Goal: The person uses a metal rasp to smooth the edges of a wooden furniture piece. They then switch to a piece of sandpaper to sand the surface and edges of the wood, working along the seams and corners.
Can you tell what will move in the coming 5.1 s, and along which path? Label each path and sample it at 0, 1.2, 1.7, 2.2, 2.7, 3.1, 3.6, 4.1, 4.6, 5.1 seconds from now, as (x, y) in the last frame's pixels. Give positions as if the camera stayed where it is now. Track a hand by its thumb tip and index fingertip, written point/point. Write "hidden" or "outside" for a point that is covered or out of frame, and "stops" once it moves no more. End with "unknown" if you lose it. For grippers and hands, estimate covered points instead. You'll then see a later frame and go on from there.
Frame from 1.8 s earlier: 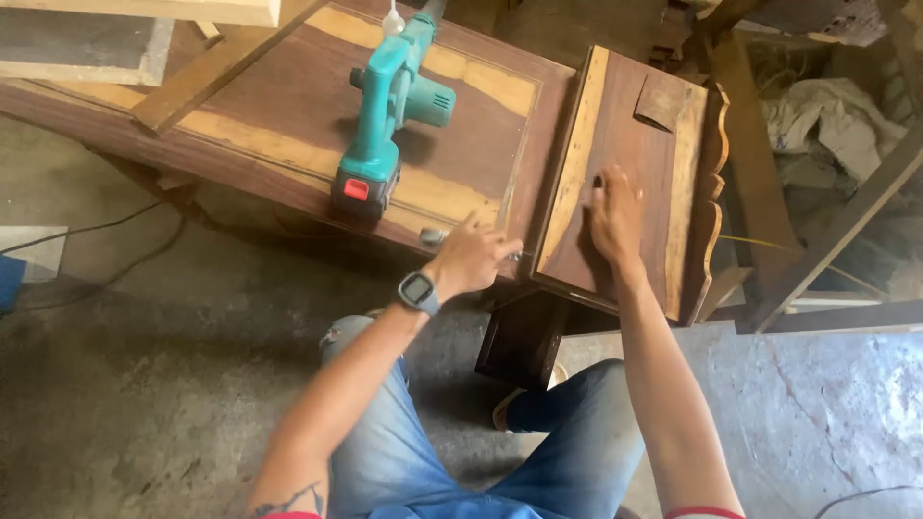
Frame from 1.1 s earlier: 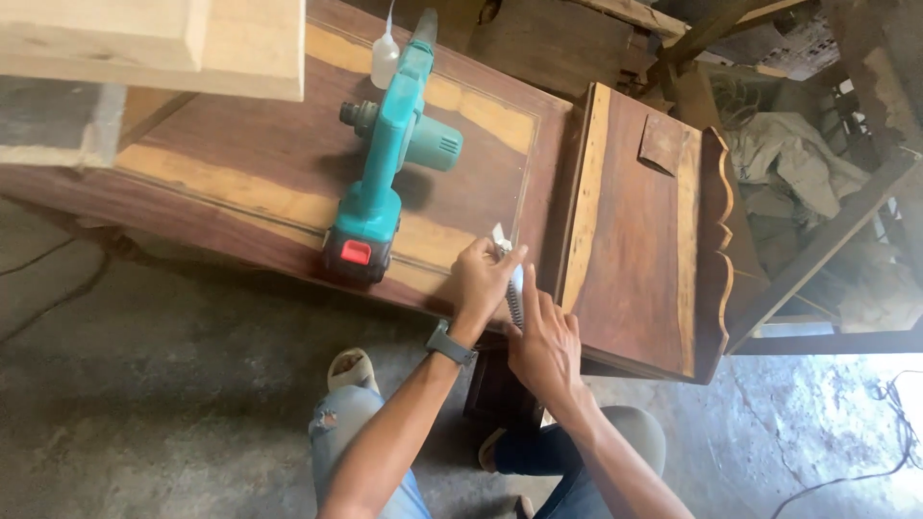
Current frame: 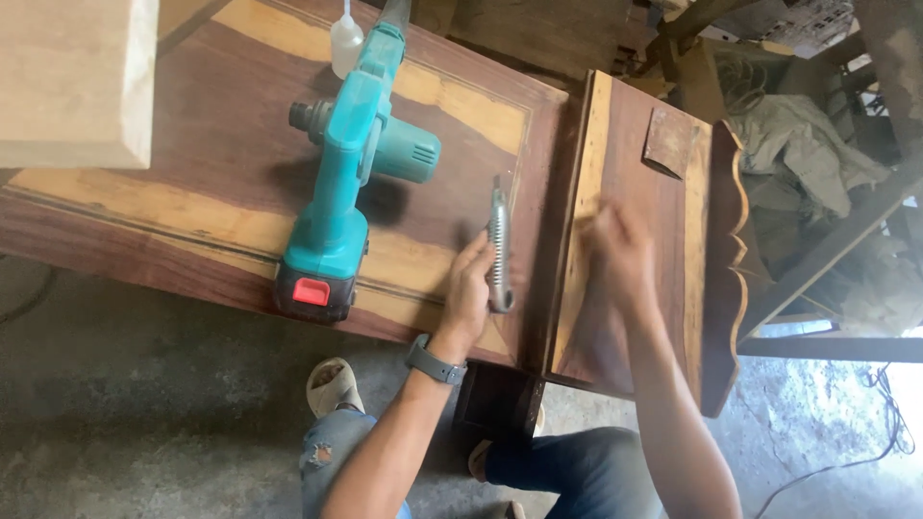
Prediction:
silver metal utility knife: (499, 245) (655, 62) (651, 61) (552, 164) (463, 220) (475, 208) (536, 101) (525, 77) (529, 70) (528, 66)
left hand: (495, 244)/(511, 236) (518, 286)/(508, 267) (492, 268)/(488, 258) (535, 281)/(515, 208) (463, 256)/(452, 219) (476, 228)/(479, 212) (556, 96)/(550, 92) (558, 82)/(561, 76) (542, 78)/(566, 75) (547, 70)/(572, 71)
right hand: (597, 219)/(599, 199) (651, 66)/(637, 71) (639, 69)/(624, 63) (557, 160)/(546, 163) (534, 226)/(549, 192) (628, 177)/(637, 161) stops

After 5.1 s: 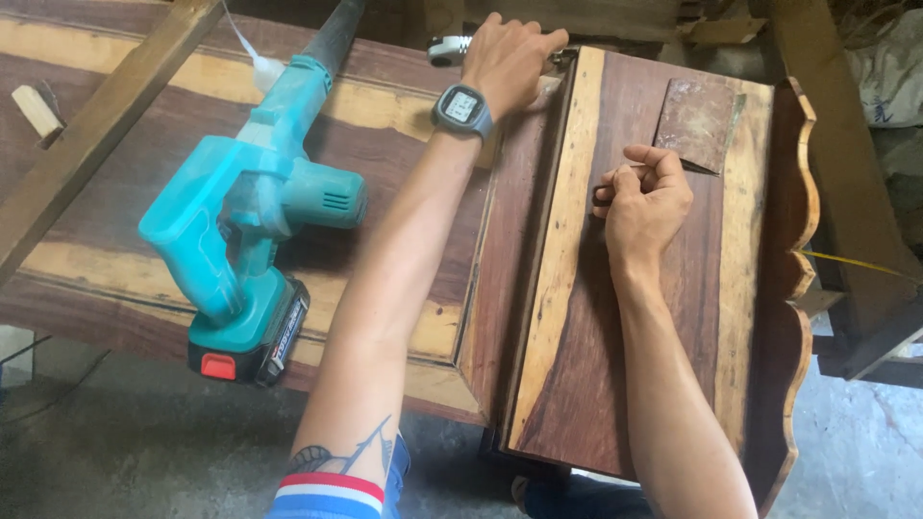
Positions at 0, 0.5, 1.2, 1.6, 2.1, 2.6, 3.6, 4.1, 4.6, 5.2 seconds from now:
silver metal utility knife: (500, 53) (492, 80) (485, 129) (478, 157) (466, 217) (451, 279) (473, 213) (497, 73) (505, 73) (498, 83)
left hand: (524, 53)/(559, 47) (523, 86)/(539, 95) (521, 128)/(538, 136) (520, 162)/(533, 165) (497, 218)/(529, 216) (472, 291)/(512, 282) (506, 192)/(500, 157) (541, 63)/(541, 57) (545, 66)/(548, 55) (539, 80)/(545, 76)

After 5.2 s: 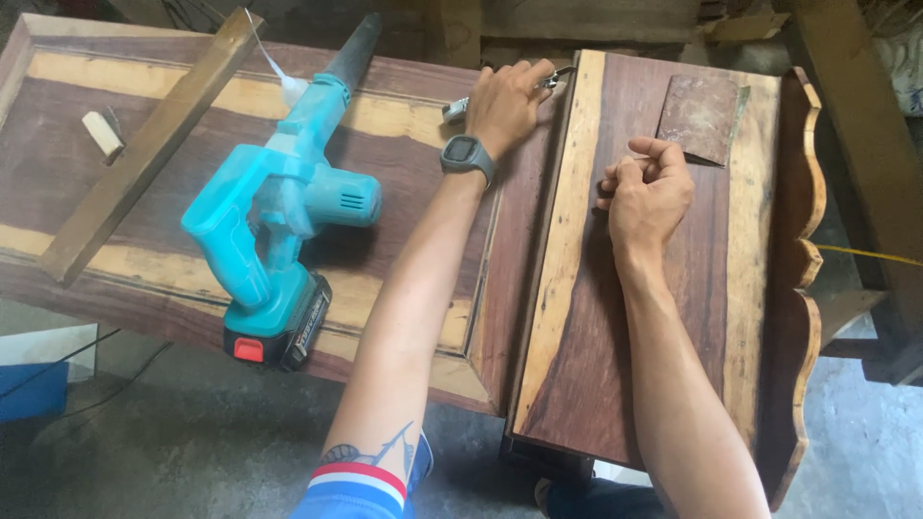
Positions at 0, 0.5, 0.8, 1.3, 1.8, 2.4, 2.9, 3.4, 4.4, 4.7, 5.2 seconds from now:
silver metal utility knife: (506, 92) (503, 113) (502, 126) (494, 158) (483, 209) (467, 276) (450, 338) (428, 400) (511, 69) (513, 65) (497, 117)
left hand: (546, 87)/(552, 83) (540, 110)/(556, 90) (523, 124)/(556, 103) (529, 159)/(543, 148) (529, 211)/(535, 195) (482, 275)/(521, 271) (498, 347)/(505, 336) (456, 407)/(490, 406) (535, 61)/(557, 59) (547, 66)/(565, 60) (525, 124)/(560, 118)

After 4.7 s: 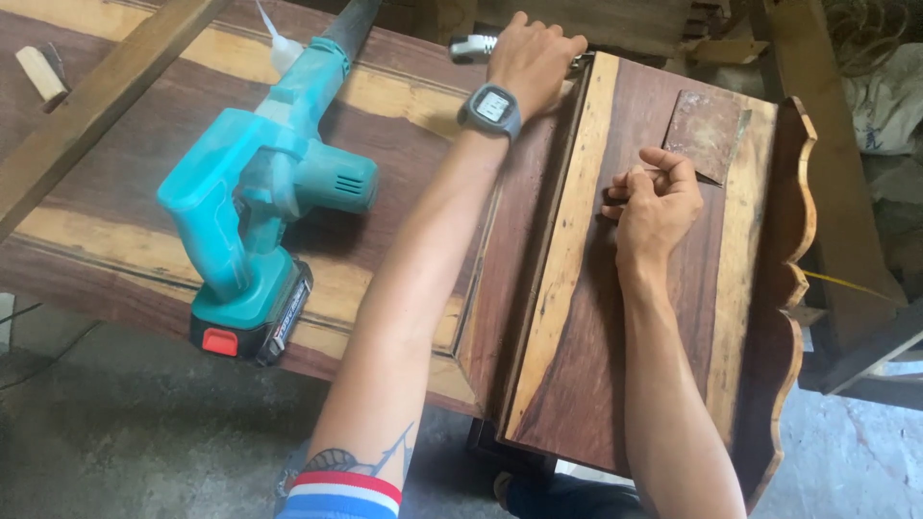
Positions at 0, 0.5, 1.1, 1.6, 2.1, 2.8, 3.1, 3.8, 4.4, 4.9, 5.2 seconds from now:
silver metal utility knife: (521, 55) (503, 107) (471, 216) (451, 282) (436, 337) (440, 309) (460, 278) (444, 317) (404, 341) (431, 363) (438, 344)
left hand: (555, 60)/(573, 57) (531, 118)/(567, 116) (509, 220)/(531, 227) (477, 289)/(508, 297) (467, 351)/(488, 357) (482, 321)/(505, 304) (508, 297)/(523, 278) (460, 328)/(489, 345) (423, 313)/(435, 309) (482, 390)/(472, 392) (472, 378)/(461, 388)
right hand: (640, 173)/(642, 157) (641, 176)/(645, 156) (669, 167)/(667, 152) (664, 164)/(663, 157) (639, 227)/(642, 212) (635, 261)/(644, 241) (632, 260)/(642, 239) (626, 275)/(634, 252) stops

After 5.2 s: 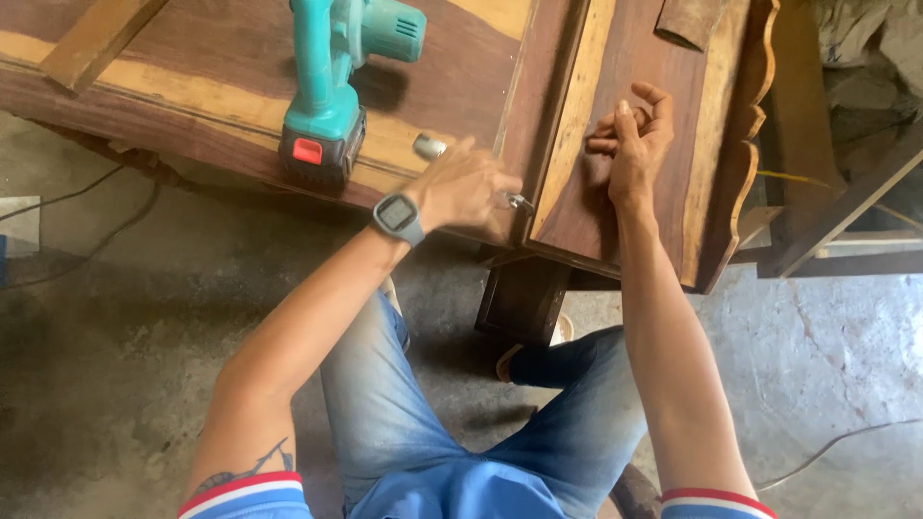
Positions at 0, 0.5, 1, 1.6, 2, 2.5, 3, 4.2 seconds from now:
silver metal utility knife: (473, 174) (454, 166) (467, 192) (468, 187) (456, 220) (474, 151) (481, 133) (462, 198)
left hand: (499, 204)/(491, 210) (481, 151)/(486, 149) (510, 203)/(519, 191) (506, 201)/(518, 197) (494, 241)/(498, 234) (521, 164)/(530, 150) (526, 143)/(533, 127) (500, 220)/(510, 209)
right hand: (622, 103)/(633, 91) (629, 106)/(634, 94) (665, 200)/(668, 190) (662, 209)/(660, 202) stops

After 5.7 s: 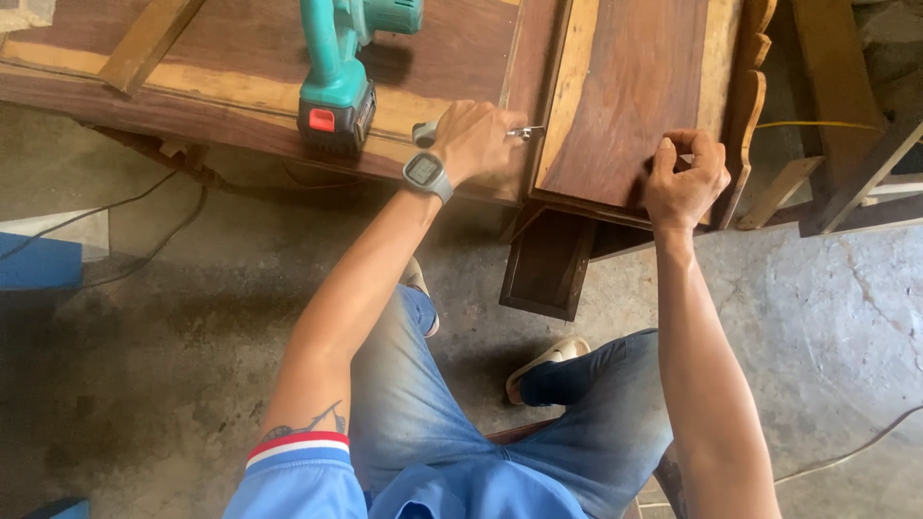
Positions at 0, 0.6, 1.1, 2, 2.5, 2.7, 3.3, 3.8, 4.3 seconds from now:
silver metal utility knife: (477, 133) (466, 172) (480, 128) (470, 171) (469, 128) (480, 76) outside outside outside
left hand: (514, 145)/(523, 135) (503, 185)/(522, 173) (521, 139)/(520, 134) (496, 178)/(523, 166) (510, 138)/(509, 134) (518, 67)/(518, 65) outside outside outside
right hand: (668, 142)/(670, 138) (665, 140)/(670, 138) (666, 140)/(669, 140) (663, 140)/(667, 138) (665, 141)/(671, 140) (655, 143)/(662, 140) (660, 36)/(663, 41) (660, 31)/(660, 34) (660, 26)/(664, 26)

